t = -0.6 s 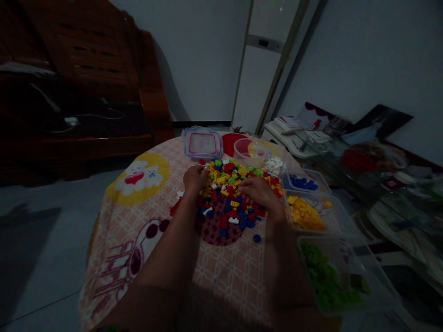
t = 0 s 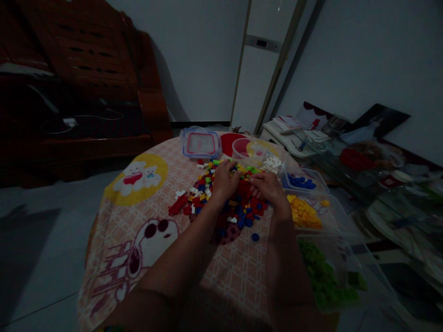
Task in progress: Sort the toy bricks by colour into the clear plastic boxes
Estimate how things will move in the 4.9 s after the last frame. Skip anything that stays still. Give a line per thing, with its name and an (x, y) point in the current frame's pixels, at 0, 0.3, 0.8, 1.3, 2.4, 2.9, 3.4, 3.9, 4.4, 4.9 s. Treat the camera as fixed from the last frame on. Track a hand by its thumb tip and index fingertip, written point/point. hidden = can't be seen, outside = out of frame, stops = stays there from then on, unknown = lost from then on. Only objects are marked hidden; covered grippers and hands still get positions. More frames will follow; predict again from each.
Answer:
pile of mixed-colour toy bricks: (226, 194) (228, 192) (233, 192) (237, 194) (238, 194) (237, 190) stops
left hand: (238, 171)/(238, 164) (204, 163)/(200, 157) (214, 198)/(203, 181) (245, 177)/(235, 162) (247, 179)/(244, 163) (197, 175)/(197, 173) (205, 177)/(208, 171) stops
right hand: (250, 180)/(248, 183) (254, 177)/(252, 180) (257, 176)/(254, 179) (256, 177)/(253, 180) (259, 180)/(256, 180) (245, 187)/(243, 190) (240, 195)/(240, 193) (244, 190)/(241, 194) (239, 196)/(240, 195) (234, 195)/(238, 194)

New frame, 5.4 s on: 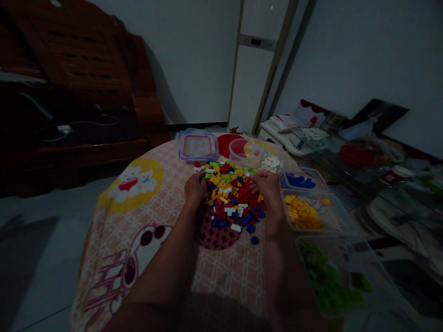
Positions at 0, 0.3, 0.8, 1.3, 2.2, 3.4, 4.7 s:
right hand: (251, 175)/(253, 178) (275, 170)/(280, 171) (257, 170)/(255, 171) (232, 193)/(228, 192) (271, 170)/(274, 172) (245, 178)/(243, 174) (279, 174)/(280, 169)

